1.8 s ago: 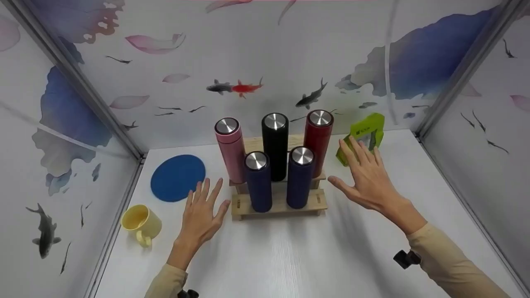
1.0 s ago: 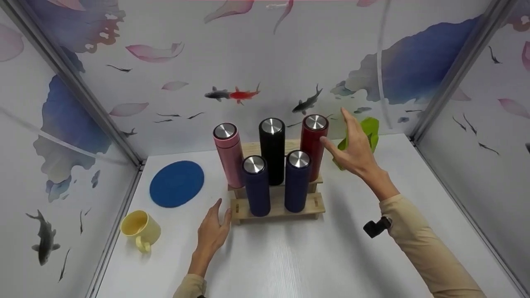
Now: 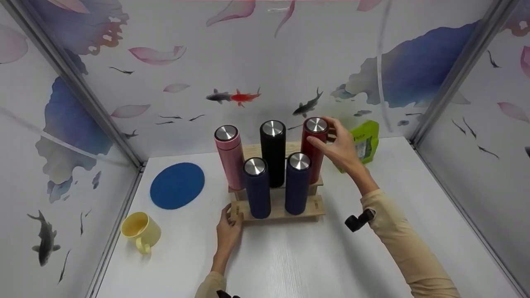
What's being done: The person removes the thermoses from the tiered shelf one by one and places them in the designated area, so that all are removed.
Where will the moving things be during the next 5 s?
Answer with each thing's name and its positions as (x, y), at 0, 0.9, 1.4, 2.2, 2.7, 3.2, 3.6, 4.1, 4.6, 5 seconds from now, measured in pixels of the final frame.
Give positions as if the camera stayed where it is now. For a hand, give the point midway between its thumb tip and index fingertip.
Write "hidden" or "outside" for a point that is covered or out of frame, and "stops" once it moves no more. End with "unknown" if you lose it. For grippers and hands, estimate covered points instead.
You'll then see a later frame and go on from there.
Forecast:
red thermos: (313, 147) (334, 148) (360, 147) (391, 161) (401, 167) stops
right hand: (319, 131) (345, 124) (373, 124) (405, 140) (418, 148) (419, 152) (424, 144) (409, 124) (380, 119) (357, 120)

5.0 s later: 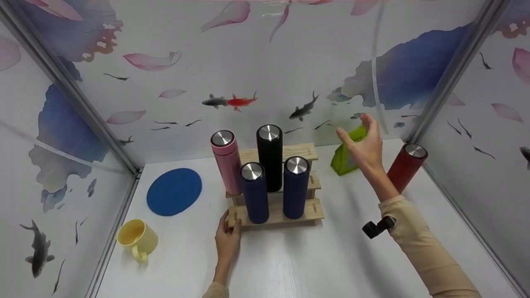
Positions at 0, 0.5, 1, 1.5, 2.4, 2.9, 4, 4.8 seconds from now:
black thermos: (270, 156) (270, 156) (270, 156) (270, 156) (275, 158) (289, 150) (347, 141) (368, 161)
right hand: (354, 123) (326, 122) (296, 120) (277, 129) (276, 137) (295, 129) (356, 115) (378, 137)

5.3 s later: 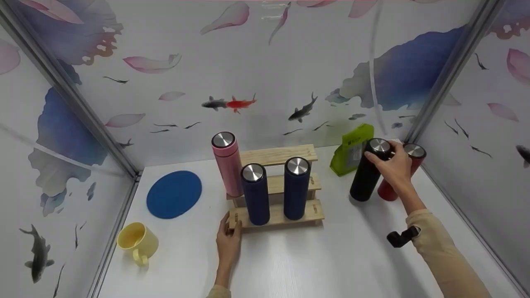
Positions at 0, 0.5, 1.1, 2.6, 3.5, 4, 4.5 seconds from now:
right hand: (380, 148) (380, 156) (380, 155) (324, 127) (272, 128) (242, 135) (227, 142)

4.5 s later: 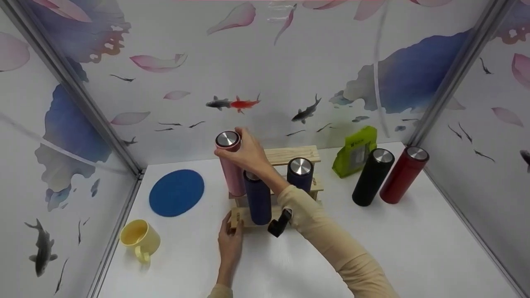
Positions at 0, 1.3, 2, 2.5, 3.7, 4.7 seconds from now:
pink thermos: (233, 167) (246, 156) (268, 137) (295, 121) (343, 138) (341, 172)
right hand: (231, 141) (249, 134) (276, 112) (305, 96) (349, 113) (349, 150)

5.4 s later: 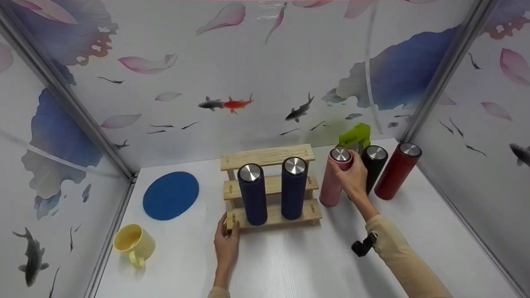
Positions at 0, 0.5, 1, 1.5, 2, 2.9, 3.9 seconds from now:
dark blue thermos: (293, 188) (293, 188) (293, 188) (293, 188) (293, 188) (293, 189) (315, 195)
right hand: (342, 157) (343, 159) (344, 156) (342, 146) (322, 154) (297, 173) (322, 178)

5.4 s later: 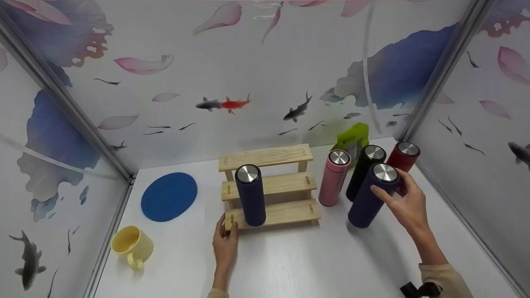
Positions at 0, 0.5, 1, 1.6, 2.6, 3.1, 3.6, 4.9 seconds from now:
dark blue thermos: (372, 196) (391, 196) (404, 198) (412, 197) (411, 204) stops
right hand: (383, 179) (406, 179) (419, 180) (428, 180) (434, 162) (399, 150) (347, 140) (261, 170)

